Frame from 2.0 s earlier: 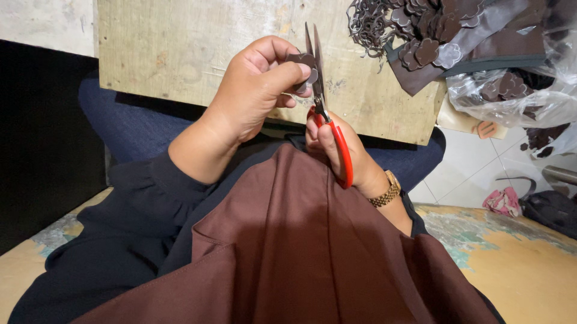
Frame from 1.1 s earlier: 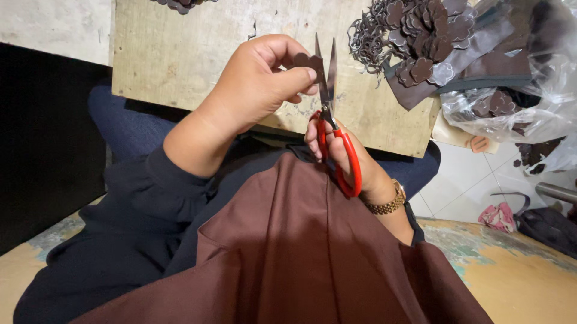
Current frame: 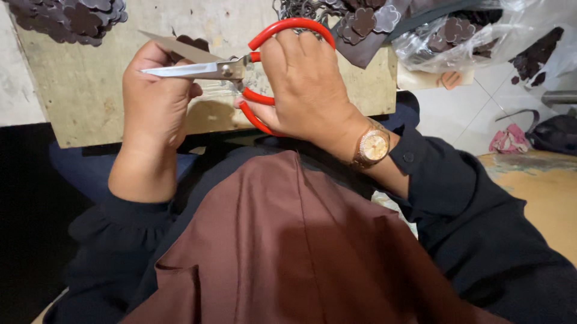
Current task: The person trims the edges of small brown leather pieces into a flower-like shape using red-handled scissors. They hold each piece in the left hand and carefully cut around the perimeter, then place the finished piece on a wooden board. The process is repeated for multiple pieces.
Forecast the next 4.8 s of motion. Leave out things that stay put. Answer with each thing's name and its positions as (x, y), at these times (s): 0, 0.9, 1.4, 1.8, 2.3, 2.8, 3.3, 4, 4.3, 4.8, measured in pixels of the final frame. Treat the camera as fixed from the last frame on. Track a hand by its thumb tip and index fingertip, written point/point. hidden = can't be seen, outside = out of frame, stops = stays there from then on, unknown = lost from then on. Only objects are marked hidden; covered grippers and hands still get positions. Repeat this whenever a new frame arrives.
red-handled scissors: (233, 70) (245, 111) (245, 111) (247, 109) (247, 110) (244, 114) (238, 118) (242, 118) stops
brown leather flower piece: (191, 49) (203, 62) (206, 59) (209, 59) (207, 61) (204, 70) (206, 76) (213, 81) (213, 78) (221, 82)
left hand: (192, 60)/(191, 48) (207, 73)/(189, 41) (209, 73)/(177, 32) (212, 73)/(183, 36) (208, 73)/(184, 41) (204, 80)/(179, 46) (207, 89)/(183, 52) (217, 86)/(210, 79) (216, 83)/(208, 79) (222, 88)/(222, 85)
right hand: (241, 104)/(266, 55) (260, 149)/(234, 120) (254, 143)/(240, 134) (254, 136)/(247, 135) (257, 136)/(252, 139) (252, 140)/(254, 146) (251, 142)/(249, 149) (261, 152)/(241, 146) (259, 158)/(242, 147) (264, 155)/(241, 151)

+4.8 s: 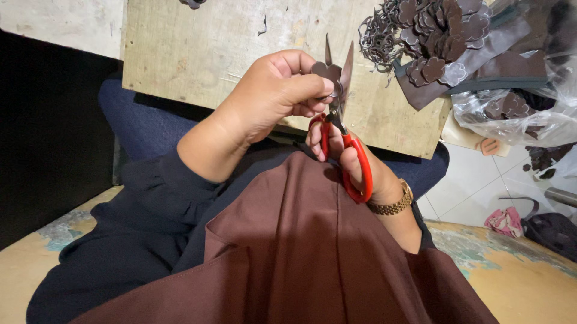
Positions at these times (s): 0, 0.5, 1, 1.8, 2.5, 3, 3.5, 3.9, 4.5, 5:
red-handled scissors: (335, 118) (337, 112) (337, 110) (337, 111) (327, 121) (328, 120) (367, 105) (414, 107) (469, 108) (477, 106)
brown leather flower piece: (326, 79) (326, 81) (325, 78) (307, 66) (303, 84) (304, 85) (249, 1) hidden hidden hidden
left hand: (327, 84)/(325, 82) (330, 84)/(322, 86) (330, 81)/(323, 83) (314, 73)/(318, 69) (312, 85)/(311, 91) (312, 86)/(310, 92) outside (309, 115)/(273, 29) (400, 75)/(389, 11) (457, 13)/outside
right hand: (353, 155)/(311, 146) (346, 136)/(317, 136) (340, 132)/(323, 139) (344, 133)/(319, 133) (338, 148)/(312, 140) (332, 141)/(321, 153) (366, 120)/(353, 130) (413, 120)/(390, 123) (476, 105)/(438, 108) (476, 97)/(447, 103)

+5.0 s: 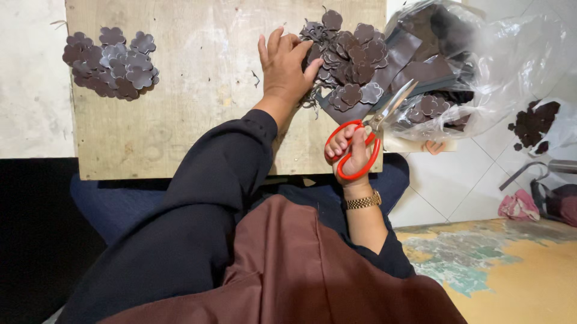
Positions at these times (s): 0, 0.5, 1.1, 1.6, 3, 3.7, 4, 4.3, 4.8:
red-handled scissors: (373, 123) (367, 124) (354, 126) (354, 124) (359, 122) (351, 127) (322, 111) (318, 96) (306, 118)
brown leather flower piece: (313, 52) (299, 85) (258, 100) (260, 90) (287, 56) (209, 98) (259, 86) (264, 114) (265, 141)
left hand: (328, 54)/(318, 31) (291, 76)/(289, 74) (250, 108)/(238, 91) (248, 86)/(241, 79) (286, 41)/(281, 33) (195, 97)/(194, 90) (224, 110)/(225, 86) (218, 140)/(215, 104) (207, 151)/(198, 154)
right hand: (368, 116)/(349, 126) (359, 116)/(344, 127) (348, 117)/(334, 127) (341, 118)/(331, 128) (337, 114)/(334, 129) (329, 118)/(326, 130) (292, 124)/(295, 128) (256, 119)/(277, 116) (247, 144)/(272, 140)

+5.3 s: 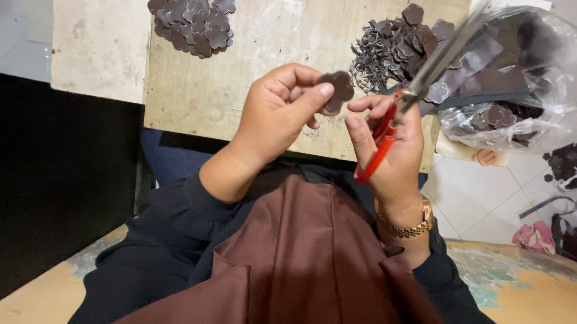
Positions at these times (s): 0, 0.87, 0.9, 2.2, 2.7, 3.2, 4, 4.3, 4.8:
red-handled scissors: (402, 102) (323, 131) (321, 130) (307, 136) (307, 137) (305, 136) (309, 137) (308, 138) (311, 133)
brown leather flower piece: (334, 92) (301, 71) (298, 71) (286, 83) (281, 90) (279, 91) (284, 96) (284, 96) (289, 89)
left hand: (326, 89)/(330, 82) (282, 82)/(293, 59) (279, 82)/(292, 57) (278, 90)/(271, 59) (282, 93)/(278, 72) (280, 99)/(274, 62) (286, 103)/(274, 60) (286, 103)/(274, 60) (292, 101)/(300, 101)
right hand: (357, 125)/(377, 120) (316, 150)/(306, 129) (314, 149)/(304, 129) (308, 161)/(291, 131) (307, 161)/(289, 129) (305, 159)/(290, 130) (310, 162)/(292, 142) (311, 156)/(295, 153) (310, 152)/(298, 153)

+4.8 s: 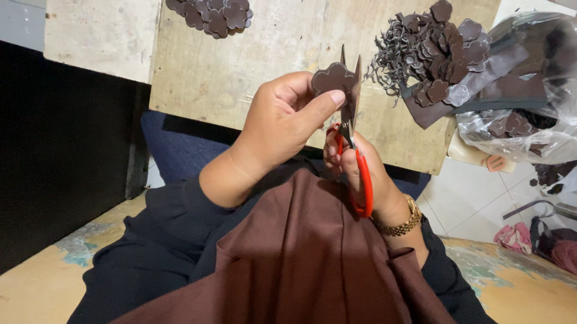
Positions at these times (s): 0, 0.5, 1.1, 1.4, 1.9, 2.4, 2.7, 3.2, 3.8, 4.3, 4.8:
brown leather flower piece: (334, 85) (341, 89) (337, 89) (335, 91) (331, 94) (329, 93) (331, 96) (331, 94) (327, 101) (330, 97) (332, 102)
left hand: (337, 98)/(343, 98) (340, 103)/(342, 110) (336, 101)/(335, 109) (336, 100)/(335, 111) (331, 105)/(330, 115) (332, 102)/(331, 111) (332, 106)/(333, 116) (330, 104)/(335, 109) (330, 106)/(325, 101) (330, 103)/(326, 96) (335, 108)/(328, 102)
right hand: (351, 154)/(328, 152) (356, 162)/(324, 148) (354, 156)/(329, 155) (355, 158)/(333, 160) (353, 157)/(327, 163) (354, 156)/(332, 165) (354, 160)/(319, 154) (352, 153)/(330, 162) (350, 164)/(315, 151) stops

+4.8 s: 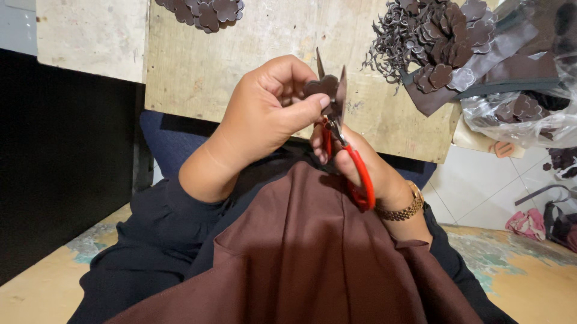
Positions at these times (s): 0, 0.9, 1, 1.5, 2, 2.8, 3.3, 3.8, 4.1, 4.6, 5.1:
left hand: (325, 99)/(318, 93) (319, 96)/(313, 88) (318, 97)/(313, 88) (320, 101)/(311, 94) (318, 100)/(309, 95) (317, 103)/(306, 97) (322, 108)/(312, 103) (322, 105)/(314, 103) (321, 108)/(316, 108) (319, 102)/(316, 96) (325, 102)/(321, 100)
right hand: (343, 157)/(311, 141) (352, 158)/(310, 135) (351, 160)/(307, 136) (343, 157)/(312, 139) (341, 155)/(311, 137) (340, 157)/(314, 141) (347, 163)/(309, 138) (347, 158)/(312, 137) (350, 160)/(312, 149) (344, 153)/(316, 152) (346, 148)/(318, 144)

